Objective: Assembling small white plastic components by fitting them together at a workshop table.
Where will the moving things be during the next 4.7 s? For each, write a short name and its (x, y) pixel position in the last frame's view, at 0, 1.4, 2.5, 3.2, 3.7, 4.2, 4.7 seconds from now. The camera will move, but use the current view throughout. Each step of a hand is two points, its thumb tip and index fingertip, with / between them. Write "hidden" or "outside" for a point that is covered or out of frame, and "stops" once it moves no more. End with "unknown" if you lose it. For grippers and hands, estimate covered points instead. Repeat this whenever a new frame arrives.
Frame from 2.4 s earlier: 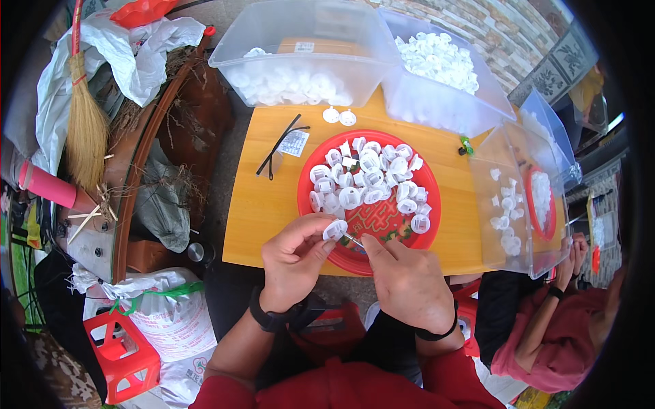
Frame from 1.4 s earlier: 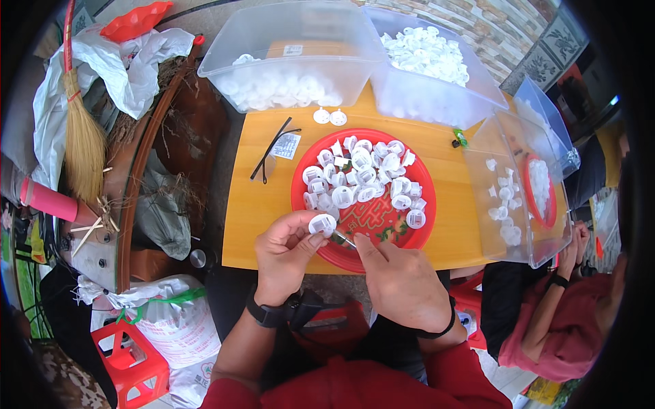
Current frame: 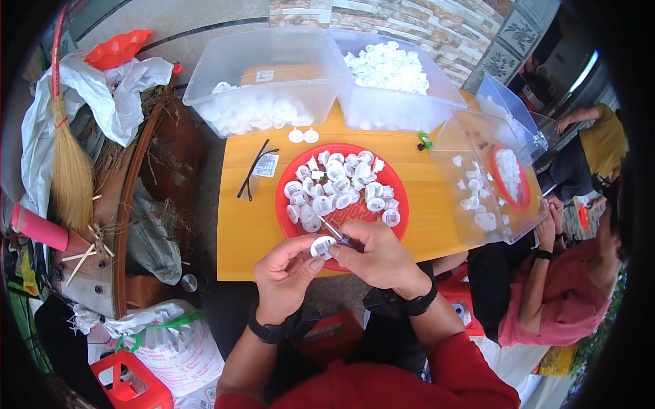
small screwdriver with purple handle: (338, 234) (333, 221) (323, 246) (329, 249) (331, 245) stops
round white plastic component: (323, 247) (307, 236) (304, 233) (309, 234) stops
left hand: (324, 264)/(317, 238) (307, 251)/(302, 223) (302, 243)/(300, 220) (306, 245)/(305, 223) (306, 244)/(304, 222) (309, 243)/(307, 222) (312, 244)/(309, 223)
right hand: (332, 248)/(338, 249) (317, 238)/(319, 244) (340, 264)/(327, 234) (341, 262)/(327, 228) (345, 251)/(324, 230) (347, 261)/(333, 232) (348, 262)/(333, 232)

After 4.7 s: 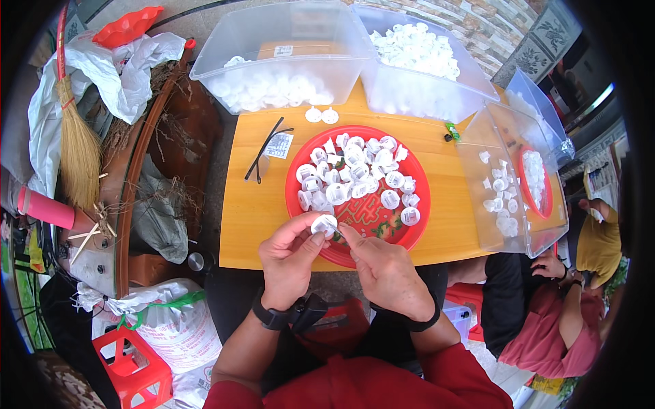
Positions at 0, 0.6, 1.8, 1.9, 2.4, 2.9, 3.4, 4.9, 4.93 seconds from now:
right hand: (359, 258)/(347, 224) (366, 260)/(352, 227) (365, 266)/(353, 233) (362, 267)/(354, 233) (362, 254)/(354, 231) (364, 254)/(359, 233) (363, 263)/(359, 242) (345, 269)/(344, 234) (345, 269)/(344, 234)

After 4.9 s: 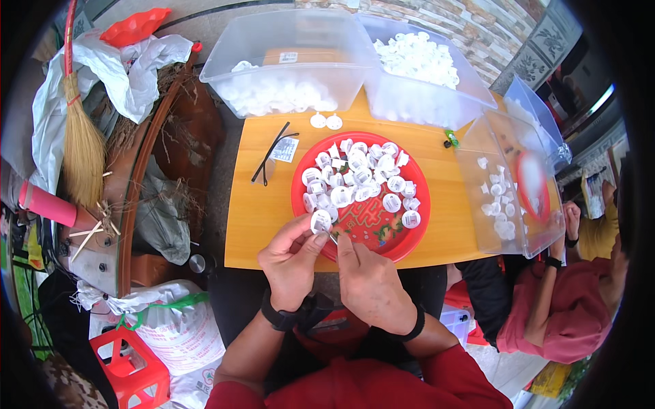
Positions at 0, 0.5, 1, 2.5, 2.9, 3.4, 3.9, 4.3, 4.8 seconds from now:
small screwdriver with purple handle: (335, 240) (332, 239) (344, 240) (345, 242) (336, 245) (347, 241) (340, 239) (344, 230) (352, 237)
round white plastic component: (320, 222) (325, 227) (327, 227) (333, 233) (329, 232) (326, 226) (324, 229) (316, 219) (324, 227)
left hand: (323, 237)/(315, 216) (322, 239)/(321, 221) (324, 236)/(324, 219) (329, 242)/(331, 222) (326, 240)/(327, 222) (322, 235)/(320, 216) (322, 237)/(320, 219) (312, 228)/(313, 209) (317, 235)/(321, 215)
right hand: (348, 270)/(347, 235) (355, 265)/(351, 245) (371, 261)/(358, 232) (371, 268)/(366, 242) (365, 267)/(359, 246) (369, 269)/(364, 239) (363, 270)/(361, 247) (352, 250)/(355, 233) (360, 255)/(352, 242)

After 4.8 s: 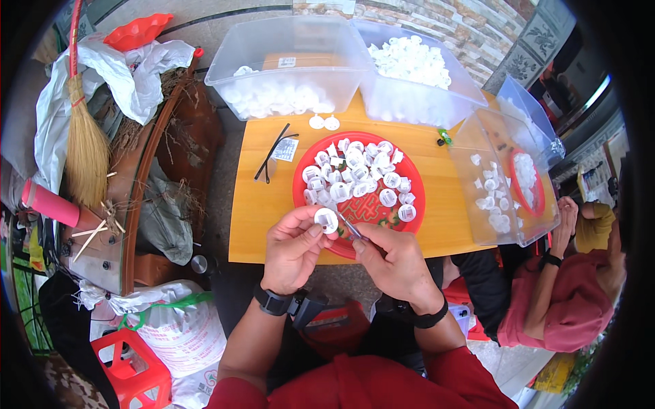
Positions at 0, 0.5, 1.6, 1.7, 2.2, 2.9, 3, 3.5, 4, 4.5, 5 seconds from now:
small screwdriver with purple handle: (352, 228) (354, 228) (343, 184) (341, 184) (354, 208) (362, 218) (363, 219) (360, 221) (345, 234) stops
round white plastic component: (341, 191) (341, 191) hidden hidden (339, 221) (341, 226) (341, 227) (341, 229) (320, 216) stops
left hand: (318, 228)/(322, 208) (322, 233)/(324, 214) (304, 217)/(309, 203) (305, 218)/(308, 204) (332, 237)/(327, 210) (336, 237)/(338, 212) (336, 238)/(337, 214) (333, 240)/(336, 220) (311, 227)/(313, 208) stops
right hand: (360, 245)/(352, 233) (358, 245)/(353, 233) (346, 192)/(342, 182) (345, 194)/(343, 184) (342, 226)/(344, 226) (348, 233)/(346, 233) (349, 234)/(347, 234) (348, 235)/(346, 237) (356, 244)/(352, 228) (353, 245)/(353, 232) (354, 247)/(354, 236)

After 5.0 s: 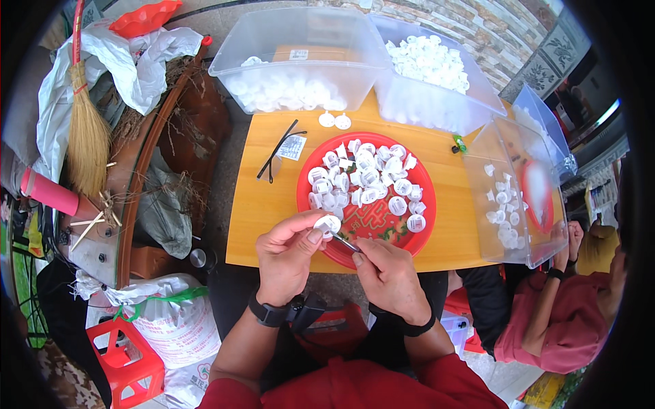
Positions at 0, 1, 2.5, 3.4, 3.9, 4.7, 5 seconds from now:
left hand: (318, 234)/(322, 215) (316, 236)/(323, 217) (328, 236)/(329, 218) (331, 239)/(332, 223) (326, 237)/(329, 221) stops
right hand: (358, 257)/(359, 245) (357, 260)/(357, 248) (362, 260)/(352, 237) (364, 261)/(360, 237) (368, 257)/(364, 243) (376, 257)/(365, 230) (374, 259)/(363, 230)

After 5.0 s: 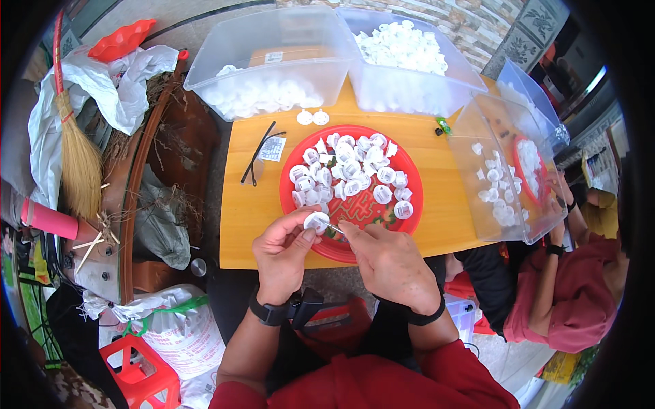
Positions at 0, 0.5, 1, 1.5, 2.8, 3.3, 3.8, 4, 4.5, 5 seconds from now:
small screwdriver with purple handle: (339, 231) (334, 232) (336, 231) (339, 233) (324, 233) (334, 246) (345, 241) (341, 242) (349, 223) (423, 69)
round white plastic component: (316, 222) (317, 226) (310, 219) (317, 224) (311, 217) (327, 234) (326, 231) (328, 231) (331, 231) (409, 6)
left hand: (313, 232)/(313, 210) (314, 233)/(313, 215) (309, 227)/(309, 210) (314, 230)/(315, 212) (312, 230)/(306, 212) (324, 239)/(324, 226) (322, 240)/(323, 221) (324, 241)/(325, 222) (328, 245)/(326, 221) (315, 234)/(308, 206)
right hand: (361, 251)/(347, 223) (360, 256)/(347, 228) (362, 259)/(355, 230) (363, 257)/(352, 229) (343, 257)/(337, 234) (359, 272)/(354, 250) (378, 265)/(363, 234) (371, 266)/(358, 235) (345, 234)/(351, 230) (404, 86)/(402, 97)

